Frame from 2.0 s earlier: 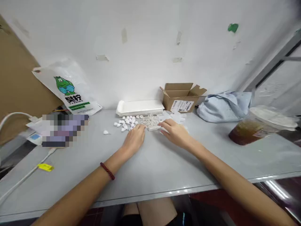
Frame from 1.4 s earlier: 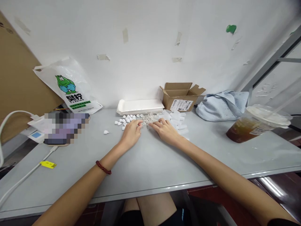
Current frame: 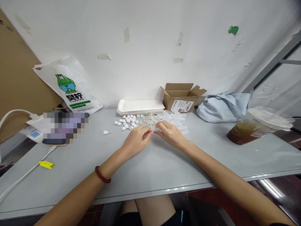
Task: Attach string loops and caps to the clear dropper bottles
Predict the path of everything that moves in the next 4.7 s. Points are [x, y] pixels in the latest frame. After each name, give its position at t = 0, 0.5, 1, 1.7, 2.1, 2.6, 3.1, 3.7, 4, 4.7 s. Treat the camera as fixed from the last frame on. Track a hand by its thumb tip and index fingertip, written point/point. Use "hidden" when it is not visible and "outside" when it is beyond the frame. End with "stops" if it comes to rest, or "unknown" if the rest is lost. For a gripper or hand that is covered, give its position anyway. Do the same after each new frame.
clear dropper bottle: [156, 129] [154, 131] [154, 131] [151, 130] [152, 130] [152, 133] [150, 132] [152, 132] [144, 138] [127, 140]
white needle-tip cap: [106, 132] [106, 132] [114, 126] [125, 117] [125, 114] [148, 131] [146, 128] hidden hidden hidden
left hand: [152, 132]/[151, 138] [153, 133]/[151, 136] [125, 122]/[122, 123] [129, 117]/[127, 119] [127, 113]/[128, 115] [154, 132]/[153, 135] [148, 132]/[147, 123] [154, 143]/[156, 137] [144, 142]/[147, 135] [126, 147]/[131, 139]
right hand: [156, 130]/[156, 131] [155, 133]/[150, 128] [154, 134]/[152, 130] [152, 134]/[152, 130] [152, 134]/[153, 130] [149, 138]/[151, 133] [151, 137]/[148, 131] [152, 137]/[151, 132] [150, 139]/[150, 135] [154, 134]/[155, 134]

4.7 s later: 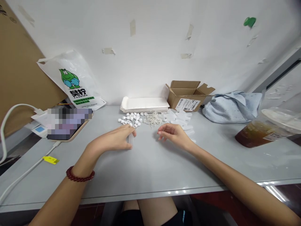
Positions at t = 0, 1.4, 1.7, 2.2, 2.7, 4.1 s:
clear dropper bottle: hidden [170, 130] [169, 133] [156, 137] stops
left hand: [130, 145]/[135, 138] [141, 124]/[147, 123] [140, 123]/[146, 120] [144, 118]/[144, 115] [156, 129]/[155, 128] [156, 132]/[158, 133]
right hand: [158, 133]/[159, 133] [170, 132]/[168, 130] [172, 135]/[169, 133] [159, 141]/[156, 136] [155, 137]/[155, 130] [153, 139]/[156, 137]

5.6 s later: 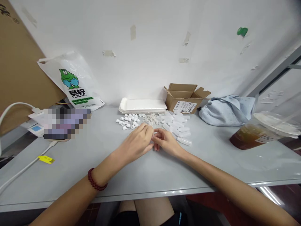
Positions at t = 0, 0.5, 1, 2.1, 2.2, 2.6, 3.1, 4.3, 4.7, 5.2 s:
clear dropper bottle: [153, 137] [143, 141] [142, 143] [138, 139] [138, 139] [138, 139] [138, 139] [138, 139] [138, 139] hidden
clear dropper bottle: hidden hidden hidden hidden hidden hidden hidden [168, 127] [160, 129] [153, 139]
left hand: [151, 141]/[152, 138] [144, 146]/[141, 139] [132, 151]/[132, 139] [139, 141]/[134, 128] [141, 136]/[136, 124] [143, 145]/[144, 136] [147, 143]/[145, 133] [145, 129]/[151, 123] [143, 126]/[149, 125] [148, 130]/[152, 128]
right hand: [150, 136]/[149, 135] [146, 146]/[143, 137] [141, 152]/[140, 138] [160, 126]/[156, 126] [160, 127]/[155, 126] [157, 130]/[151, 130] [156, 130]/[153, 132] [168, 125]/[169, 126] [163, 132]/[160, 129] [151, 141]/[159, 141]

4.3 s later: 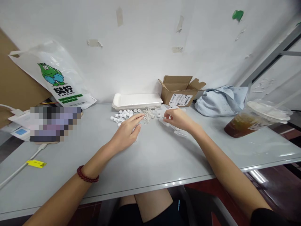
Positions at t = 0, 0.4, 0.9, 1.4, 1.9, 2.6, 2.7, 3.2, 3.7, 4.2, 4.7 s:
clear dropper bottle: [164, 121] [157, 123] [150, 133] [150, 136] [147, 132] [147, 132] [147, 131] [148, 130] [150, 125] [149, 128] [144, 133]
left hand: [141, 124]/[147, 118] [139, 121]/[145, 120] [144, 125]/[148, 122] [145, 129]/[153, 130] [145, 127]/[150, 126] [145, 127]/[150, 128] [144, 126]/[150, 126] [144, 127]/[149, 124] [147, 131]/[151, 122] [151, 135]/[151, 121] [144, 137]/[145, 129]
right hand: [165, 119]/[166, 120] [160, 126]/[156, 123] [147, 136]/[156, 135] [146, 138]/[154, 137] [145, 136]/[150, 134] [145, 136]/[146, 132] [145, 135]/[146, 133] [146, 129]/[150, 133] [147, 125]/[146, 122] [147, 125]/[147, 125] [145, 131]/[143, 132]

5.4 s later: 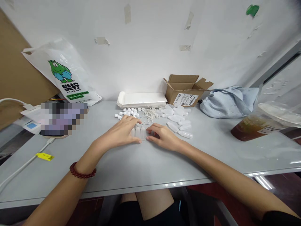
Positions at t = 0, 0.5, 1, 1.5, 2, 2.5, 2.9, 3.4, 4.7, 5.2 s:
clear dropper bottle: hidden hidden hidden hidden hidden [170, 125] [158, 121] [156, 122] [156, 120] [155, 122]
left hand: [142, 140]/[142, 124] [135, 144]/[137, 127] [139, 144]/[138, 134] [139, 148]/[141, 127] [141, 122]/[145, 121] [139, 123]/[145, 118] [141, 125]/[147, 112] [143, 124]/[145, 113] [150, 131]/[159, 119] [153, 131]/[158, 120]
right hand: [148, 138]/[146, 134] [144, 145]/[143, 127] [144, 144]/[143, 129] [145, 147]/[143, 128] [166, 124]/[165, 121] [172, 127]/[169, 125] [157, 125]/[155, 121] [156, 125]/[154, 121] [156, 121]/[153, 119] [155, 121]/[155, 119]

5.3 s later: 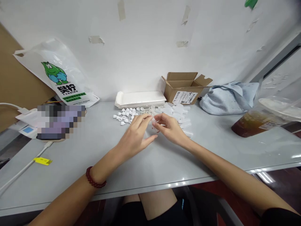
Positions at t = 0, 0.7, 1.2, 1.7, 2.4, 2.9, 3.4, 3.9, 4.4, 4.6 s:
clear dropper bottle: [154, 124] [155, 127] [150, 132] [150, 134] stops
clear dropper bottle: hidden hidden [187, 133] [187, 133] [187, 133] [187, 133] [182, 130] [184, 127] [184, 126] [177, 122]
left hand: [155, 133]/[157, 119] [154, 133]/[156, 123] [151, 137]/[152, 127] [149, 143]/[146, 121] [149, 145]/[147, 129] [151, 147]/[148, 130] [141, 120]/[146, 119] [148, 119]/[155, 120] [149, 110]/[157, 112] [151, 109]/[156, 108]
right hand: [153, 123]/[153, 121] [152, 125]/[155, 124] [151, 131]/[151, 131] [150, 141]/[150, 130] [151, 145]/[148, 130] [150, 145]/[148, 132] [185, 136]/[183, 133] [191, 133]/[188, 132] [189, 131]/[186, 131] [178, 124]/[179, 125]

